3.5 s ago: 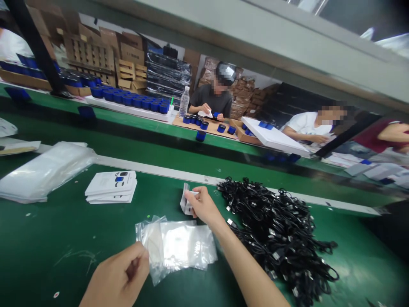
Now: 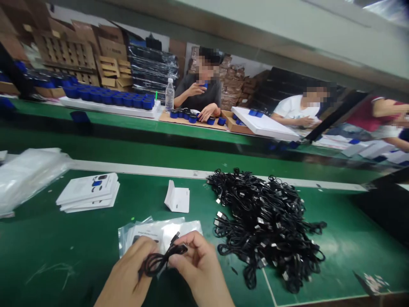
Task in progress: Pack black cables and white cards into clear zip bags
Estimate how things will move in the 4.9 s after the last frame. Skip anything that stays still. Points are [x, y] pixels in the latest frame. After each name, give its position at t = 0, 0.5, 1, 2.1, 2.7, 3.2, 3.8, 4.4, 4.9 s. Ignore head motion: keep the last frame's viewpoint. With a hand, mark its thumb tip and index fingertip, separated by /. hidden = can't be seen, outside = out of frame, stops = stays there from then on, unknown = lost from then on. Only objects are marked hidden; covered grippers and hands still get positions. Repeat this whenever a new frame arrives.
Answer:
clear zip bag: [142, 238] [144, 230] [147, 227] [151, 282] [154, 270] [152, 295] [155, 277] [157, 267] [157, 276]
white printed card: [144, 236] [142, 227] [146, 223] [148, 283] [151, 275] [150, 302] [155, 285] [156, 275] [155, 293]
coiled black cable: [164, 257] [172, 246] [162, 249] [151, 289] [152, 274] [151, 304] [157, 283] [156, 275] [155, 293]
left hand: [154, 254]/[158, 263] [157, 249]/[161, 250] [158, 250]/[161, 252] [149, 261]/[143, 269] [154, 257]/[156, 260] [160, 268]/[160, 274] [152, 254]/[152, 264] [149, 244]/[151, 252] [154, 252]/[156, 268]
right hand: [172, 256]/[177, 246] [178, 248]/[177, 255] [167, 259]/[160, 260] [167, 298]/[169, 292] [169, 267]/[166, 276] [167, 290]/[166, 285] [179, 253]/[180, 264] [163, 259]/[162, 259] [161, 262]/[166, 251]

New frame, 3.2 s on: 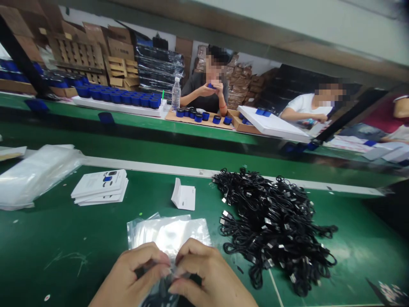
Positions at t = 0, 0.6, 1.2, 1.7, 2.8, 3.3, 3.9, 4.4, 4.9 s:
clear zip bag: [161, 286] [163, 269] [166, 260] [164, 268] [144, 288] hidden hidden hidden hidden
white printed card: [158, 293] [163, 277] [165, 267] [163, 284] [143, 296] hidden hidden hidden hidden
coiled black cable: [160, 294] [165, 275] [165, 267] [163, 284] [144, 296] hidden hidden hidden hidden
clear zip bag: hidden hidden hidden hidden hidden [176, 239] [167, 245] [161, 247] [166, 242]
left hand: [168, 261]/[168, 267] [160, 247]/[159, 257] [157, 237]/[159, 245] [162, 245]/[164, 261] [151, 266]/[145, 283] unknown
right hand: [174, 283]/[174, 277] [185, 248]/[187, 259] [171, 252]/[170, 253] [168, 256]/[173, 245] [161, 266]/[162, 267] [174, 254]/[168, 250] [180, 260]/[191, 226] [168, 258]/[167, 268] [155, 262]/[166, 272]

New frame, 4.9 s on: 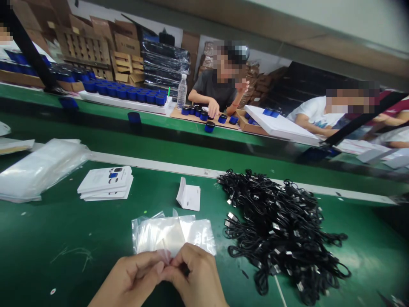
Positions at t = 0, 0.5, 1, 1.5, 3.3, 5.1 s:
clear zip bag: [171, 242] [161, 244] [154, 243] [156, 245] [145, 205] [162, 235]
right hand: [160, 263]/[172, 273] [174, 262]/[165, 252] [174, 258]/[169, 272] [171, 263]/[169, 280] unknown

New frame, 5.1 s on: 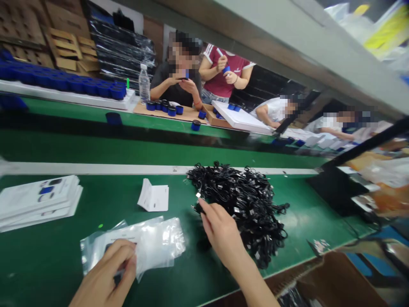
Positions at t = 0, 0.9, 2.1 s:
clear zip bag: [119, 250] [116, 246] [123, 297]
white printed card: [120, 249] [117, 244] outside
coiled black cable: [202, 207] [130, 268] [114, 306]
left hand: [137, 259]/[136, 262] [118, 268]/[124, 265] [130, 262]/[130, 281]
right hand: [202, 217]/[196, 203] [142, 269]/[131, 272] [149, 265]/[144, 275]

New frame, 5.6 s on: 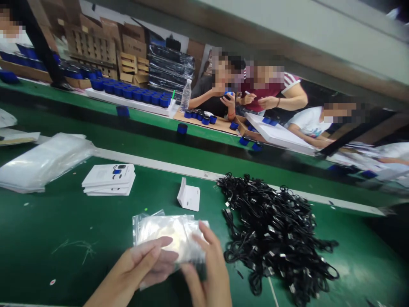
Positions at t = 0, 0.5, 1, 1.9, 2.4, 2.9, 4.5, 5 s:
clear zip bag: [174, 246] [168, 242] [175, 238] [162, 235] [156, 233] [150, 237] [166, 221] [161, 230]
white printed card: hidden hidden hidden hidden hidden [183, 194] [170, 241] [162, 232]
left hand: [164, 242]/[172, 240] [146, 247]/[143, 229] [180, 257]/[177, 273] [175, 245]/[169, 264] [158, 247]/[148, 269] [149, 241]/[131, 263] [163, 237]/[159, 251] unknown
right hand: [188, 258]/[190, 237] [183, 245]/[187, 259] [165, 255]/[181, 268] [182, 248]/[172, 251] [176, 244]/[173, 249] [181, 181]/[185, 184] [186, 253]/[176, 261] [176, 252]/[180, 237]

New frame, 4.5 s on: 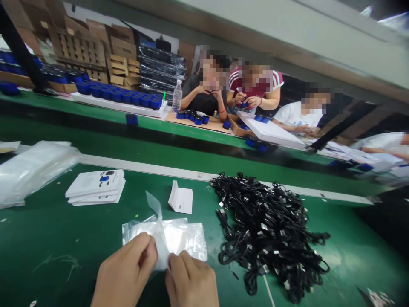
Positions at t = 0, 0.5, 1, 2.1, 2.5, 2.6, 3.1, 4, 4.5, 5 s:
clear zip bag: [157, 229] [152, 238] hidden [158, 237] [166, 260] [167, 270] [171, 269] [173, 278] [175, 283] [171, 279]
white printed card: [160, 249] [153, 240] hidden [158, 237] [166, 261] [166, 274] [168, 277] [173, 286] [175, 291] [171, 289]
coiled black cable: hidden hidden [223, 211] [164, 244] [166, 256] [163, 271] [161, 267] [168, 275] [171, 282] [170, 280]
right hand: [177, 261]/[167, 270] [168, 260]/[172, 243] [221, 217]/[218, 203] [178, 261]/[164, 254] [177, 256]/[178, 254] [178, 254]/[177, 266] [189, 253]/[190, 264] [189, 249]/[190, 265] [197, 251]/[199, 273] [177, 261]/[170, 260]

